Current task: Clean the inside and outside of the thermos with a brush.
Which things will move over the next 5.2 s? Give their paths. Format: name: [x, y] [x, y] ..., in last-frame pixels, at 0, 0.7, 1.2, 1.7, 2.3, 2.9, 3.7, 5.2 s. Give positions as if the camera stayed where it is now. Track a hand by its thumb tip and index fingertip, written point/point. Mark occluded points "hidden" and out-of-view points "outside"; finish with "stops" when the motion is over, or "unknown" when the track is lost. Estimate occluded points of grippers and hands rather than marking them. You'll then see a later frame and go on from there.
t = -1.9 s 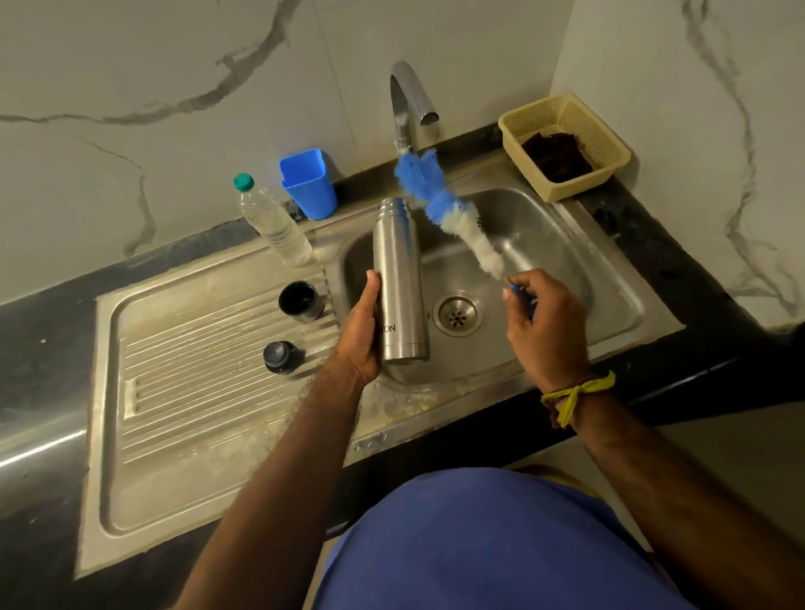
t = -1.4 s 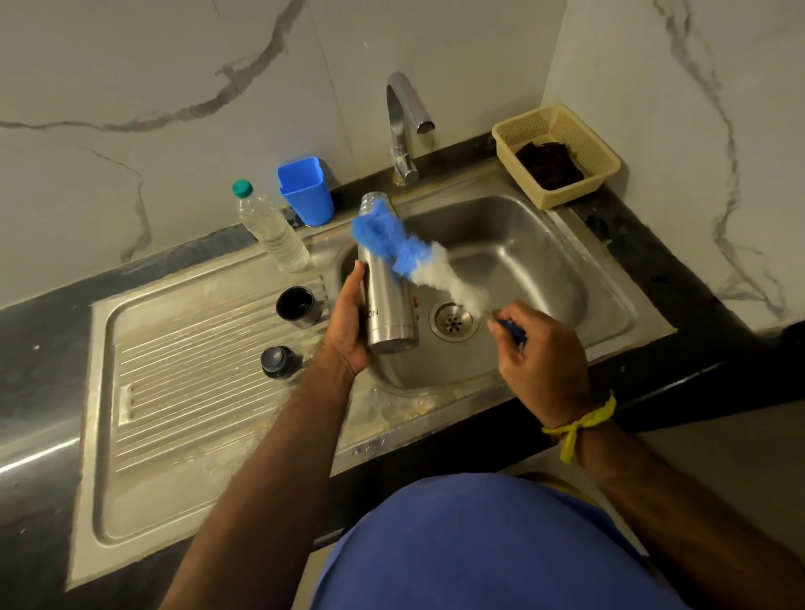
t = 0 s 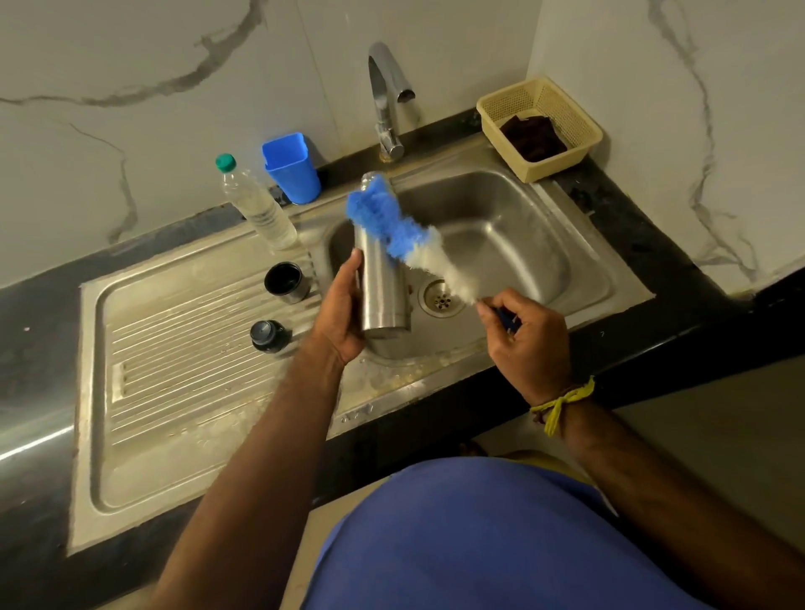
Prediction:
stainless steel thermos: [381, 264] [373, 275] [361, 220] [361, 255] [373, 275] [358, 248] [371, 247] [359, 238]
blue and white bottle brush: [421, 250] [418, 259] [418, 285] [423, 259] [404, 225] [411, 272] [406, 265] [427, 264]
left hand: [363, 255]/[390, 264] [347, 265]/[382, 277] [316, 221]/[371, 242] [345, 241]/[370, 251] [364, 285]/[378, 290] [328, 241]/[370, 254] [360, 252]/[381, 261] [351, 237]/[369, 247]
right hand: [480, 304]/[485, 314] [474, 312]/[482, 324] [484, 333]/[487, 338] [482, 307]/[488, 319] [461, 268]/[470, 277] [472, 321]/[475, 327] [473, 304]/[479, 313] [486, 312]/[490, 321]

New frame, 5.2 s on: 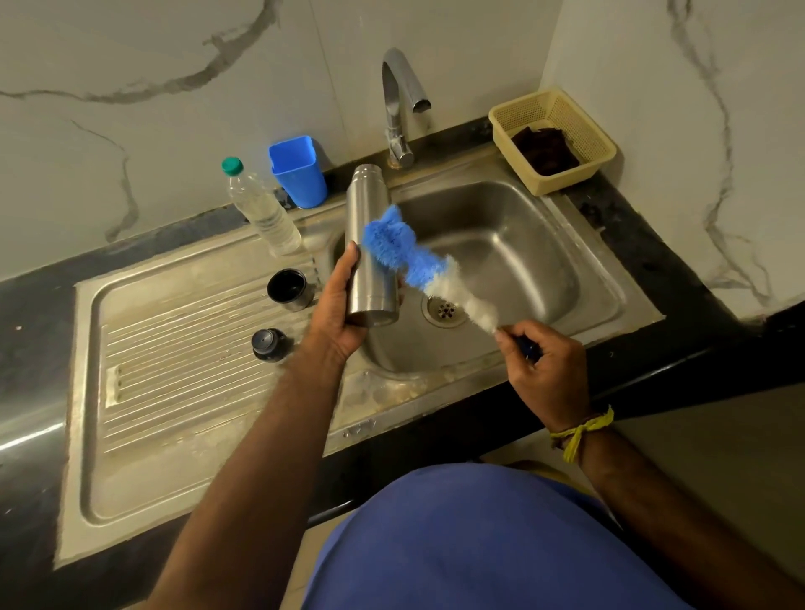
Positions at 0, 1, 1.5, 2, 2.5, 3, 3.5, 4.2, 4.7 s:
stainless steel thermos: [369, 248] [378, 273] [360, 236] [393, 282] [375, 285] [369, 240] [362, 251] [360, 276] [353, 252]
blue and white bottle brush: [439, 278] [421, 293] [430, 302] [425, 266] [430, 272] [416, 316] [418, 276] [409, 234] [402, 280]
left hand: [362, 248]/[378, 257] [355, 270]/[386, 280] [348, 238]/[378, 251] [381, 295]/[397, 300] [361, 288]/[389, 297] [357, 257]/[375, 271] [334, 242]/[372, 256] [343, 281]/[373, 289] [340, 257]/[362, 265]
right hand: [498, 331]/[502, 340] [482, 347]/[485, 354] [492, 354]/[494, 356] [487, 314]/[495, 329] [488, 323]/[496, 335] [484, 356]/[487, 359] [480, 322]/[483, 332] [464, 279]/[472, 291] [465, 325]/[468, 331]

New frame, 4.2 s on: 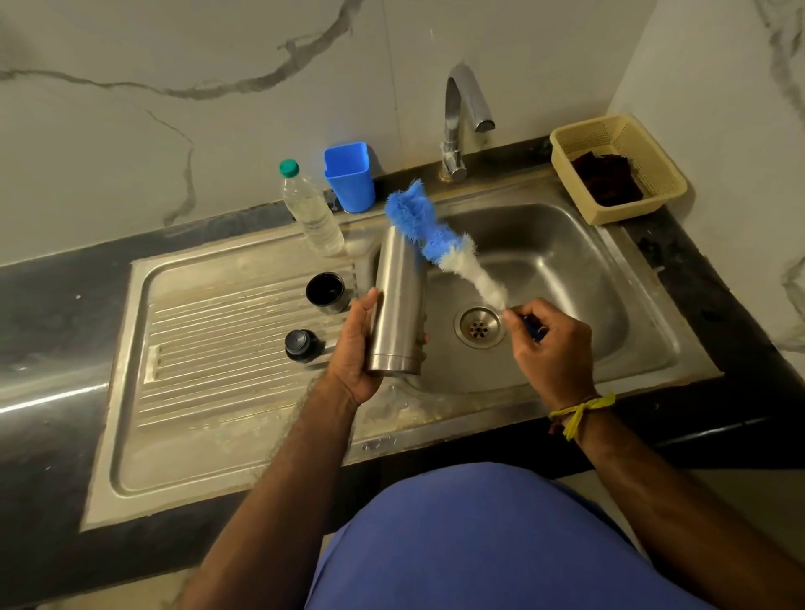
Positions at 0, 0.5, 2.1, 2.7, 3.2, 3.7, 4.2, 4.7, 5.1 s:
stainless steel thermos: [400, 292] [396, 267] [396, 297] [424, 256] [428, 252] [432, 247] [431, 259] [413, 290] [374, 297]
blue and white bottle brush: [455, 255] [443, 303] [444, 289] [497, 285] [482, 299] [462, 283] [464, 311] [491, 272] [450, 266]
left hand: [383, 296]/[411, 305] [382, 271]/[403, 280] [383, 284]/[419, 299] [418, 235]/[437, 244] unknown
right hand: [507, 309]/[514, 322] [503, 357]/[505, 364] [504, 344]/[508, 354] [548, 355]/[548, 354] [542, 356]/[545, 360] [522, 345]/[526, 349] [528, 369]/[531, 375] [543, 337]/[545, 351] [514, 318]/[522, 332]

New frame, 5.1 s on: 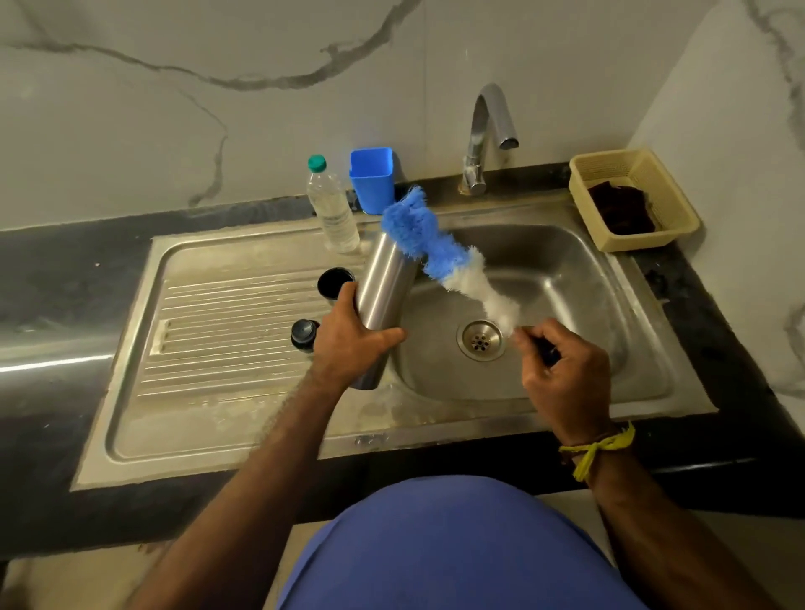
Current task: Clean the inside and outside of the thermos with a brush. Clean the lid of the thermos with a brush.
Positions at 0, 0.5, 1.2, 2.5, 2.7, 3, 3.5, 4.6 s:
stainless steel thermos: [384, 294] [368, 293] [345, 321] [274, 288] [212, 303] [214, 324] stops
blue and white bottle brush: [462, 272] [455, 266] [462, 287] [449, 255] [406, 277] [374, 288] [382, 303] [448, 295]
black thermos stopper: [304, 335] [304, 335] [304, 335] [304, 335] [304, 335] [304, 335] [304, 335] [377, 263]
left hand: [406, 333]/[366, 294] [395, 330]/[363, 295] [332, 356]/[345, 287] [318, 320]/[279, 292] [263, 330]/[215, 314] [265, 345]/[211, 323] [262, 359]/[196, 355] [411, 277]/[390, 253]
right hand: [517, 329]/[524, 343] [502, 327]/[506, 341] [534, 325]/[533, 332] [488, 316]/[489, 333] [450, 331]/[455, 351] [418, 337]/[424, 355] [422, 351]/[425, 370] [501, 349]/[500, 346]

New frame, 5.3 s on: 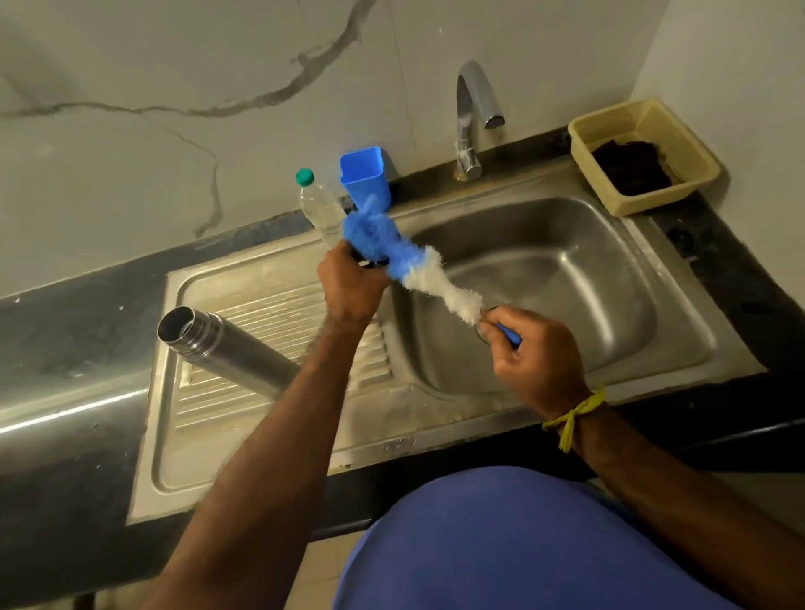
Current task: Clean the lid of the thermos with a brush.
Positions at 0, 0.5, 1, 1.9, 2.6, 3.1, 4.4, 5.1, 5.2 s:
blue and white bottle brush: [421, 272] [441, 254] [445, 251] [455, 269] [429, 267] [425, 293] [445, 302] [442, 291] [456, 284]
black thermos stopper: [367, 255] [390, 243] [395, 249] [392, 205] [371, 254] [374, 247] [345, 359] stops
steel cup lid with black interior: [337, 297] [337, 297] [337, 297] [337, 297] [337, 297] [337, 297] [337, 297] [347, 292] [359, 285]
left hand: [401, 263]/[379, 251] [400, 253]/[387, 237] [393, 245]/[391, 236] [386, 226]/[396, 209] [385, 263]/[344, 220] [372, 279]/[367, 269] [341, 348]/[340, 343] [374, 300]/[342, 285] [377, 302]/[353, 273]
right hand: [488, 324]/[486, 326] [495, 321]/[497, 327] [505, 309]/[504, 315] [508, 327]/[499, 333] [506, 314]/[500, 310] [511, 332]/[505, 327] [505, 351]/[500, 355] [499, 338]/[497, 334] [512, 334]/[509, 331]

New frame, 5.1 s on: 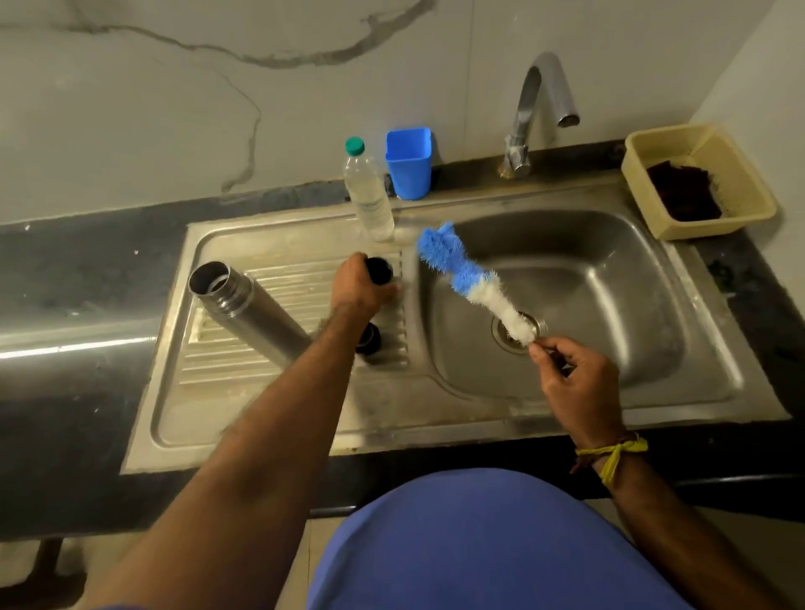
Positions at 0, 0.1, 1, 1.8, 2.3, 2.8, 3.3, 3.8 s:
blue and white bottle brush: [481, 288] [497, 283] [484, 302] [469, 310] [533, 274] [484, 292] [499, 281] [507, 260]
steel cup lid with black interior: [377, 273] [393, 267] [456, 272] [438, 288] [427, 247] [438, 254] [434, 216] [459, 213]
left hand: [402, 286]/[371, 265] [406, 288]/[385, 254] [444, 299]/[456, 256] [427, 313]/[435, 272] [418, 248]/[415, 260] [416, 267]/[427, 274] [414, 231]/[431, 227] [429, 229]/[436, 225]
right hand: [533, 345]/[530, 341] [548, 343]/[544, 339] [537, 347]/[543, 354] [532, 343]/[538, 351] [581, 336]/[586, 351] [549, 348]/[548, 354] [544, 346]/[548, 358] [534, 330]/[533, 344]

